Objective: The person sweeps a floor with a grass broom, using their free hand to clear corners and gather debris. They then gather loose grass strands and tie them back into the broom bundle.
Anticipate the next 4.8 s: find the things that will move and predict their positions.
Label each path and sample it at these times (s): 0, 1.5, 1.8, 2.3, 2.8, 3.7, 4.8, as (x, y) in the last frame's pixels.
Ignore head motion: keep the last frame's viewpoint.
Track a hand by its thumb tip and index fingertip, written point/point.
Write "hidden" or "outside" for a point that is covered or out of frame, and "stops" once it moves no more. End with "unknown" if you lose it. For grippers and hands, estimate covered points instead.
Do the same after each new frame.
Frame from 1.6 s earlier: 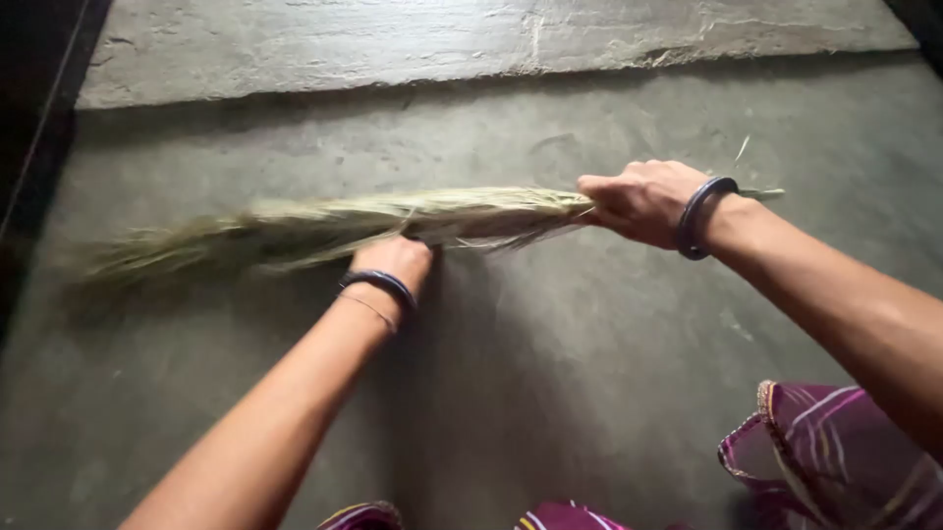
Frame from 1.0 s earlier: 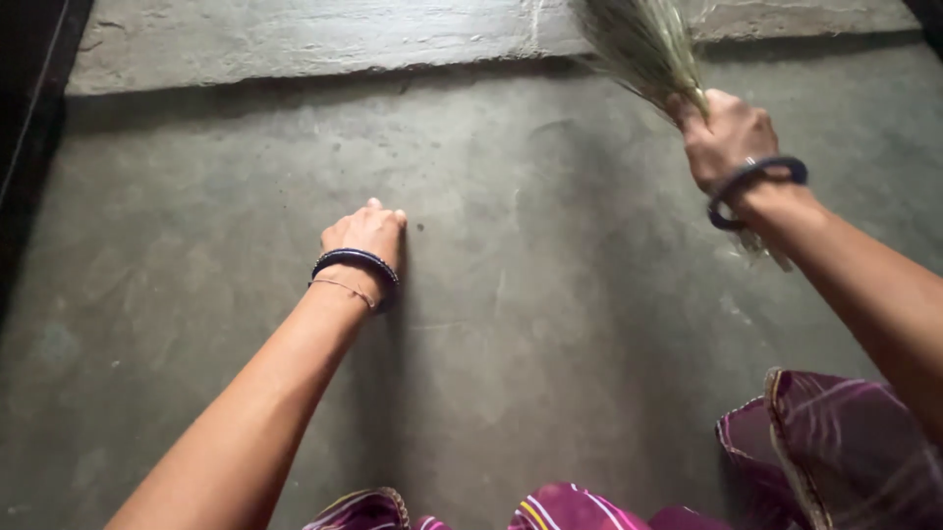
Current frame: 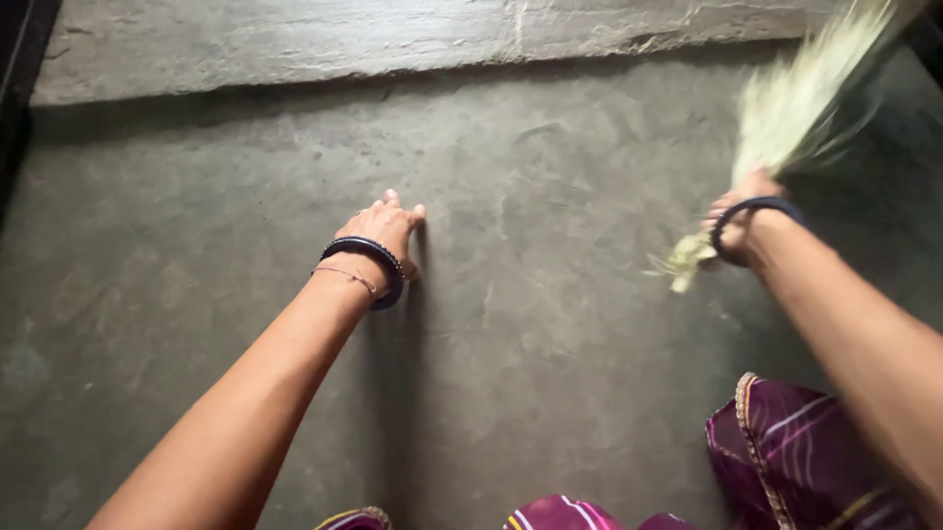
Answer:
grass broom: (781, 125) (406, 128) (514, 113) (786, 87) (511, 79) (650, 41) outside
left hand: (408, 278)/(420, 210) (429, 241)/(433, 228) (409, 236)/(412, 227) (411, 214)/(401, 232) (402, 237)/(407, 217) (392, 233)/(392, 228) (407, 83)/(390, 10)
right hand: (762, 156)/(739, 194) (523, 199)/(545, 228) (649, 189)/(665, 216) (764, 145)/(713, 182) (539, 126)/(532, 177) (694, 92)/(696, 124) outside

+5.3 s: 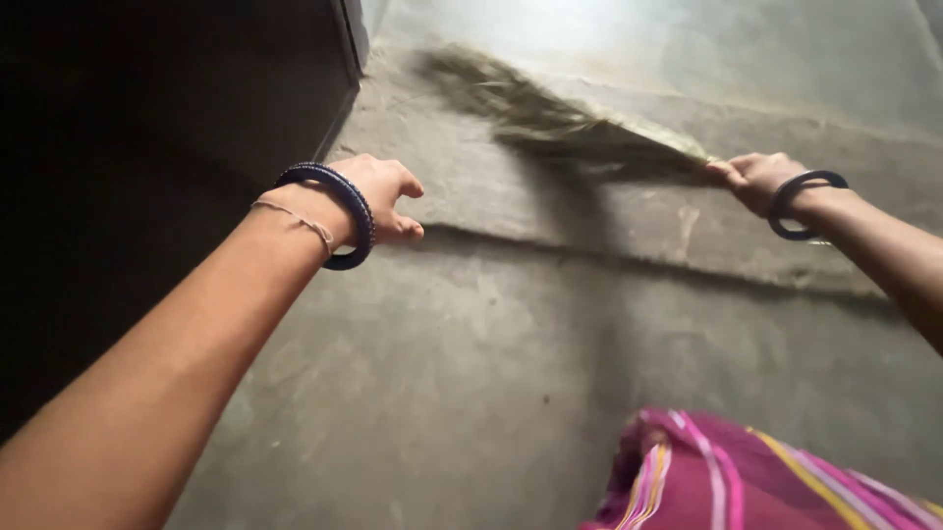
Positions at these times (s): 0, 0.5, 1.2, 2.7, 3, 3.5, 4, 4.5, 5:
grass broom: (604, 135) (545, 165) (737, 202) (735, 118) (695, 59) (598, 80) (637, 127) (664, 145) (676, 91)
left hand: (416, 238)/(414, 192) (445, 162)/(432, 123) (616, 178)/(625, 150) (704, 142)/(651, 160) (636, 99)/(617, 96) (555, 96)/(529, 115) (583, 115)/(561, 136) (617, 144)/(594, 155) (649, 116)/(626, 138)
right hand: (705, 170)/(716, 177) (646, 169)/(662, 182) (826, 259)/(836, 278) (690, 166)/(664, 180) (570, 137)/(598, 119) (591, 196)/(594, 208) (608, 161)/(607, 174) (613, 175)/(615, 188) (663, 200)/(694, 201)

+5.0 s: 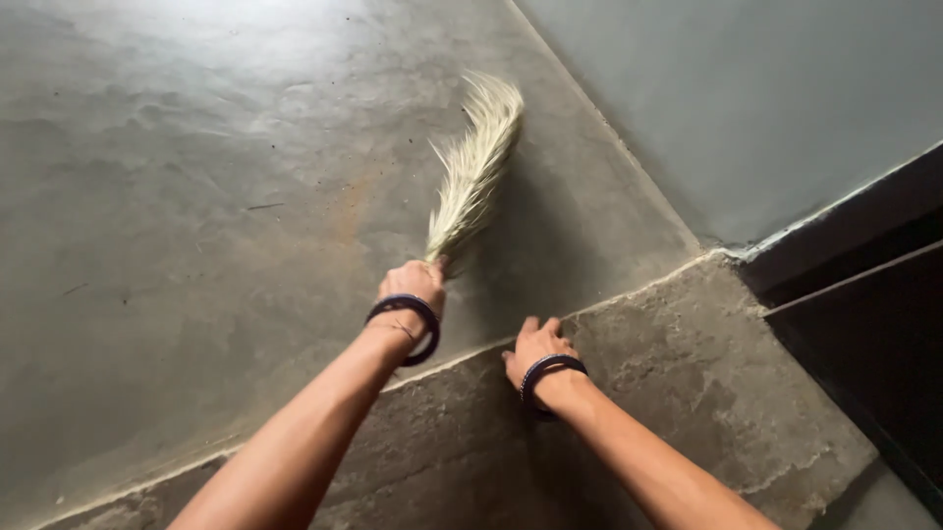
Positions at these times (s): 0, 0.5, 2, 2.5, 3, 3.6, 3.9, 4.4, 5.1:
grass broom: (457, 213) (459, 214) (175, 352) (476, 280) (264, 221) (625, 267) (490, 202) (576, 219) (512, 219)
left hand: (441, 259)/(426, 285) (434, 254)/(422, 281) (16, 430)/(29, 427) (419, 307)/(403, 323) (253, 255)/(239, 291) (466, 329)/(429, 314) (416, 374)/(386, 350) (378, 381)/(386, 347) (377, 378)/(381, 345)
right hand: (505, 350)/(535, 329) (516, 342)/(540, 336) (474, 276)/(483, 287) (479, 270)/(485, 284) (415, 357)/(418, 348) (538, 286)/(524, 300) (496, 256)/(499, 276) (536, 244)/(527, 258) (494, 254)/(494, 279)

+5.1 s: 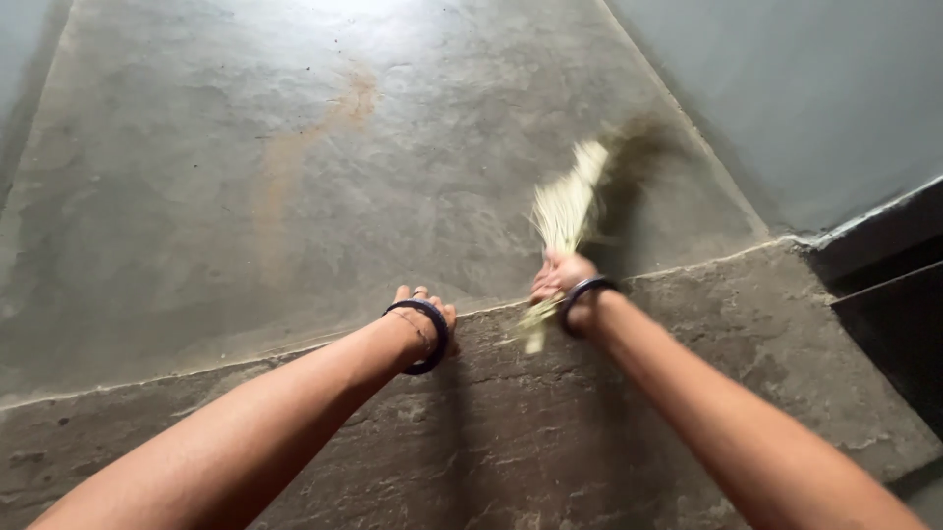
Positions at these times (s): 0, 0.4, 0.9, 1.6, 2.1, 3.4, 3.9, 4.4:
grass broom: (572, 213) (391, 290) (378, 230) (335, 323) (298, 370) (338, 233) (495, 192) (433, 330)
left hand: (438, 345)/(443, 318) (483, 411)/(471, 396) (424, 370)/(423, 340) (440, 399)/(458, 358) (394, 427)/(412, 374) (312, 320)/(231, 290) (378, 282)/(311, 228) (394, 281)/(326, 222)
right hand: (552, 245)/(550, 267) (535, 298)/(569, 299) (556, 273)/(599, 297) (480, 294)/(519, 300) (463, 330)/(516, 332) (503, 299)/(503, 324) (563, 228)/(606, 256) (554, 340)/(569, 337)

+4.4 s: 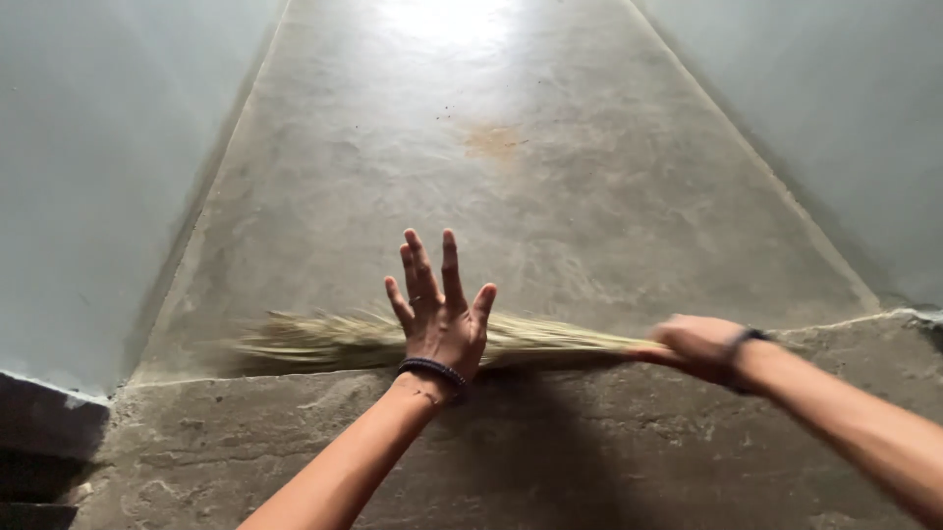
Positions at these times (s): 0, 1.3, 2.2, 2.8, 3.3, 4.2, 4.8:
grass broom: (516, 339) (744, 224) (520, 319) (582, 254) (625, 248) (398, 369) (579, 188)
left hand: (491, 285)/(442, 231) (488, 271)/(445, 216) (480, 263)/(432, 212) (493, 271)/(447, 217) (501, 277)/(454, 221) (531, 279)/(497, 213) (521, 273)/(506, 268)
right hand: (634, 356)/(648, 357) (851, 252)/(866, 262) (642, 297)/(668, 307) (694, 292)/(714, 317) (733, 296)/(763, 318) (552, 315)/(588, 308) (504, 308)/(506, 289)

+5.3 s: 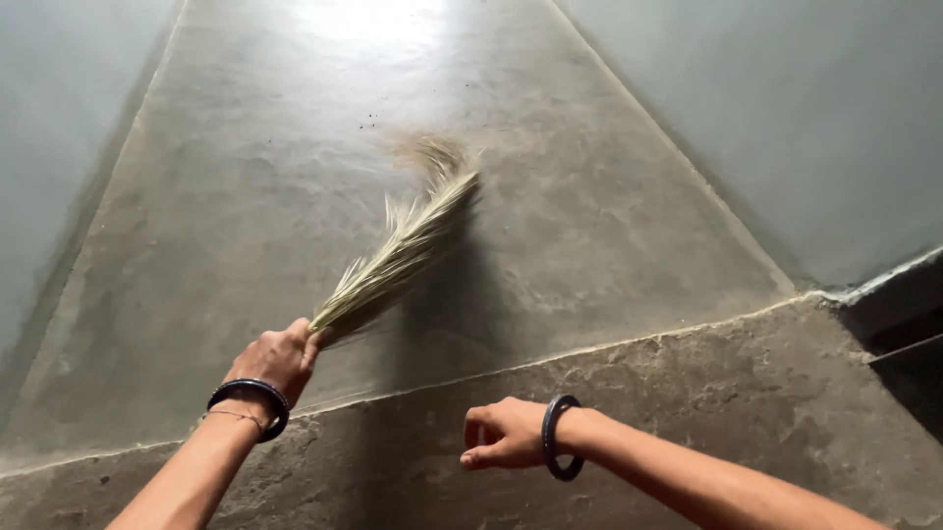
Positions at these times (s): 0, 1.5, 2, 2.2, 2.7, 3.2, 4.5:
grass broom: (376, 280) (455, 259) (576, 293) (575, 239) (547, 241) (609, 246) (424, 363)
left hand: (321, 337)/(306, 346) (428, 306)/(413, 318) (499, 334)/(487, 343) (525, 312)/(510, 321) (521, 294)/(507, 306) (547, 312)/(535, 320) (339, 383)/(323, 387)
right hand: (467, 464)/(478, 447) (516, 293)/(525, 296) (528, 291)/(535, 295) (543, 278)/(546, 287) (557, 261)/(557, 272) (544, 265)/(544, 274) (524, 290)/(528, 302)

